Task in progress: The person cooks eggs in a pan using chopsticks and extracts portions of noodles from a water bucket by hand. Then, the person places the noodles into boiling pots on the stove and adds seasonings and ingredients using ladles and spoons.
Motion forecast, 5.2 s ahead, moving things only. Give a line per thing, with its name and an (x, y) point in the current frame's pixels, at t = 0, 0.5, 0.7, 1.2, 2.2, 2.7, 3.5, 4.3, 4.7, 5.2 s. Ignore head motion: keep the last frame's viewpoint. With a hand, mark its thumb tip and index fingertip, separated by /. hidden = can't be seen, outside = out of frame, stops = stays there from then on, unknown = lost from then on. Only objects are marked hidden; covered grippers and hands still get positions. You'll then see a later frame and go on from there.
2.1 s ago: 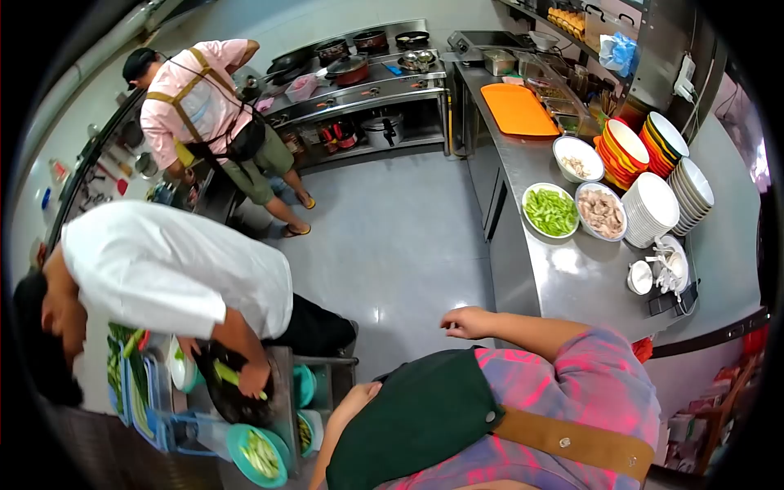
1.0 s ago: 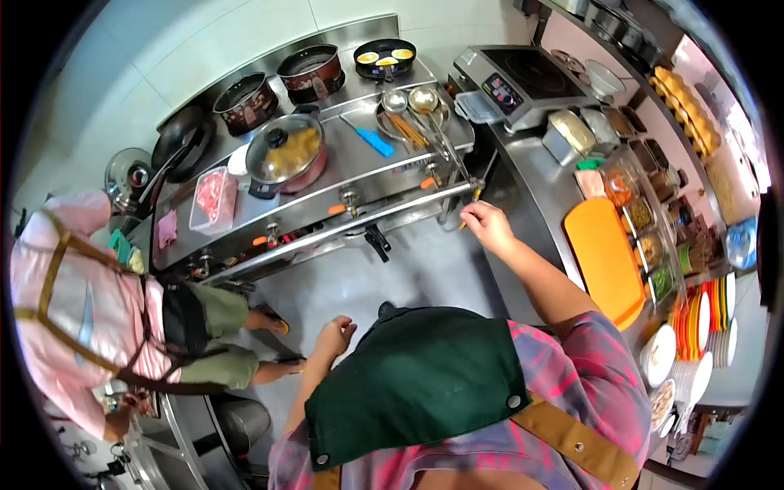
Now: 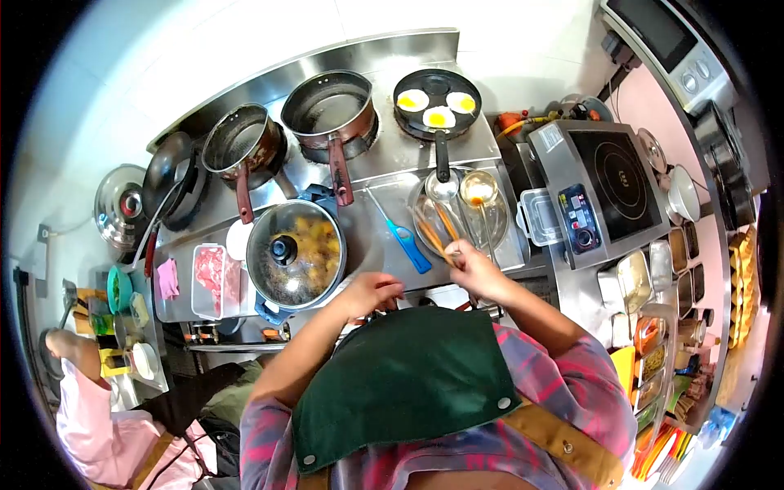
pair of wooden chopsticks: (450, 230) (436, 227) (458, 143) (426, 115) (455, 100) (461, 97) (423, 114) (459, 115) (432, 120) (426, 121)
left hand: (401, 283)/(403, 285) (412, 218)/(425, 228) (364, 233)/(376, 233) (323, 279)/(328, 278) (320, 277)/(325, 276) (316, 272)/(322, 273) (307, 279)/(315, 278) (310, 279)/(316, 278) (305, 279)/(312, 279) (303, 279)/(310, 279)
right hand: (452, 272)/(450, 253) (438, 221)/(436, 218) (458, 149)/(459, 145) (431, 124)/(430, 117) (475, 87)/(465, 93) (474, 87)/(470, 90) (428, 120)/(428, 116) (457, 115)/(457, 111) (436, 125)/(436, 120) (432, 127)/(432, 124)

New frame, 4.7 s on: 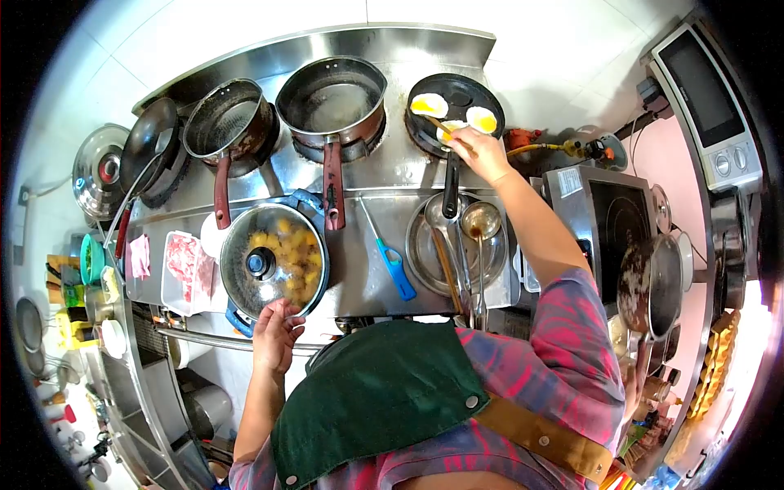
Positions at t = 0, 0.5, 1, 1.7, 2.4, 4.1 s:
pair of wooden chopsticks: (447, 131) (441, 132) (498, 149) (511, 150) (522, 138) (463, 149)
right hand: (453, 144)/(455, 138) (448, 147)/(450, 143) (511, 145)/(510, 144) (527, 144)/(525, 149) (537, 130)/(533, 134) (463, 156)/(469, 158)

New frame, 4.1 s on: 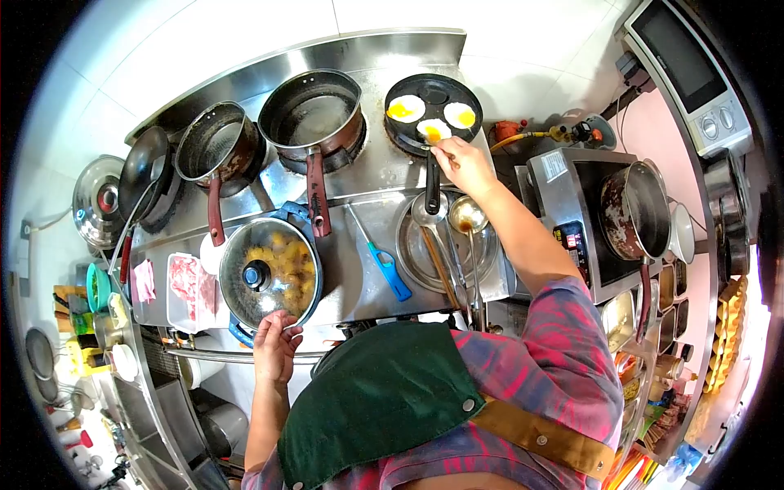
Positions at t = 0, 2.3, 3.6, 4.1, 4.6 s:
pair of wooden chopsticks: (436, 145) (458, 129) (488, 125) (455, 117) (457, 112)
right hand: (436, 151)/(443, 152) (458, 145)/(463, 144) (494, 129)/(496, 128) (458, 117)/(462, 119) (453, 134)/(452, 130)

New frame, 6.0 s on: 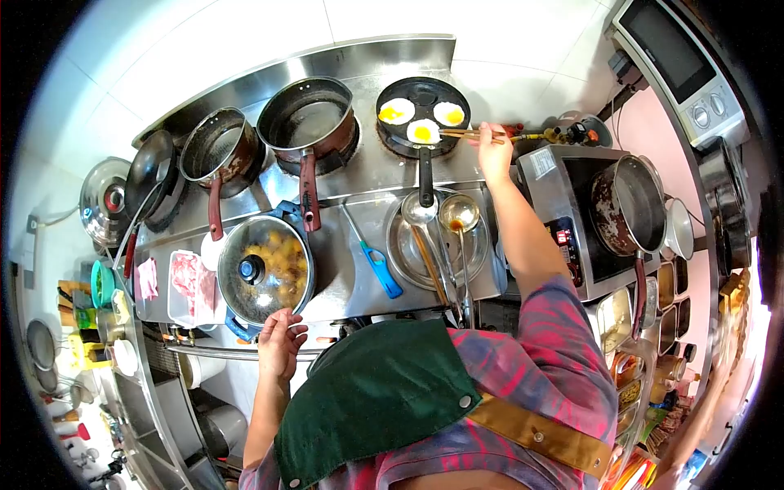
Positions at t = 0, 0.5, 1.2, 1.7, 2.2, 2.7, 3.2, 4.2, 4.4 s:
pair of wooden chopsticks: (472, 132) (474, 135) (476, 136) (487, 133) (449, 260) (436, 251) (415, 326) hidden hidden
left hand: (282, 315)/(288, 312) (277, 316)/(284, 313) (277, 314)/(284, 312) (278, 314)/(284, 312) (292, 320)/(300, 319) (287, 368)/(293, 365) (289, 453)/(292, 449) (290, 484)/(294, 485) (298, 480)/(300, 482)
right hand: (480, 125)/(477, 132) (500, 128)/(493, 133) (497, 125)/(490, 131) (509, 123)/(502, 128) (456, 279)/(453, 273) (462, 285)/(450, 274) (382, 341)/(373, 344) (231, 486)/(230, 484) (239, 454)/(240, 453)

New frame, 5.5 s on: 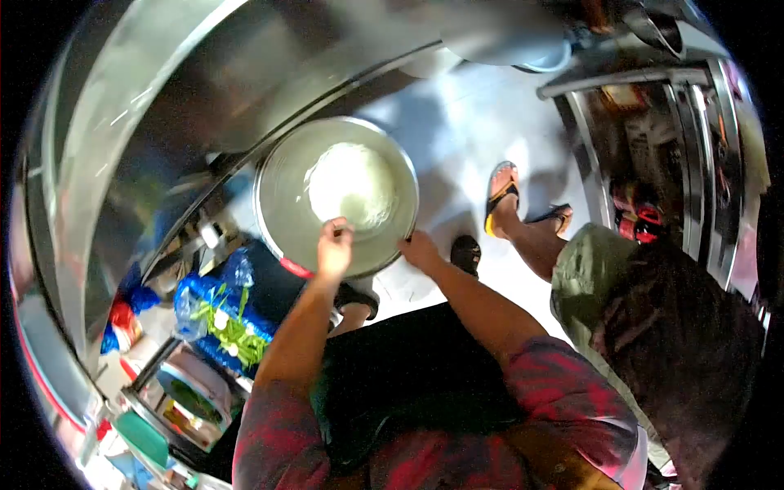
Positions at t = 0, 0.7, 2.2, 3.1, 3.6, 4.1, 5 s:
metal bucket with red grip: (337, 198) (357, 215) (365, 217) stops
handful of white noodles: hidden (370, 202) (302, 257) (295, 359) (335, 260) (315, 273) (286, 324)
left hand: (348, 229)/(344, 224) (399, 196)/(401, 203) (344, 268)/(344, 254) (324, 255)/(344, 253) (300, 244)/(329, 233) (304, 239)/(331, 235) (287, 415)/(286, 395)
right hand: (398, 241)/(402, 240) (413, 259)/(416, 256) (315, 306)/(315, 275) (294, 385)/(287, 355) (328, 275)/(323, 253) (319, 317)/(307, 281) (264, 348)/(258, 327)

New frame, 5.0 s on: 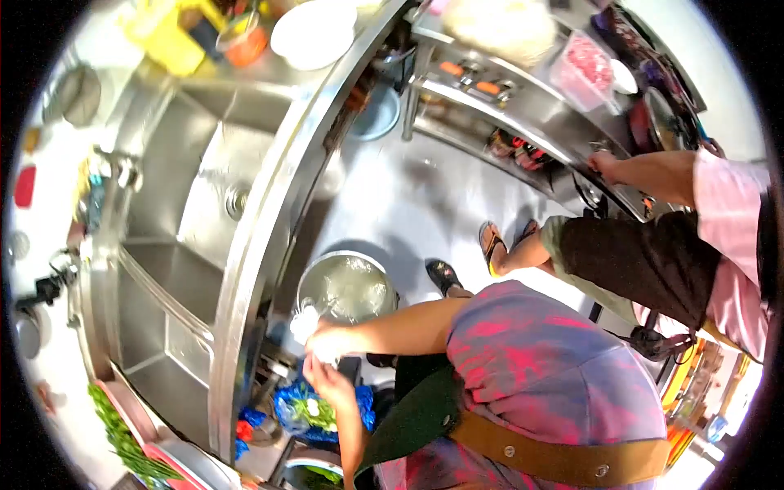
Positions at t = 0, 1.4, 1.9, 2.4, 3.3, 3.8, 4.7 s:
handful of white noodles: (309, 330) hidden hidden hidden (626, 20) hidden hidden

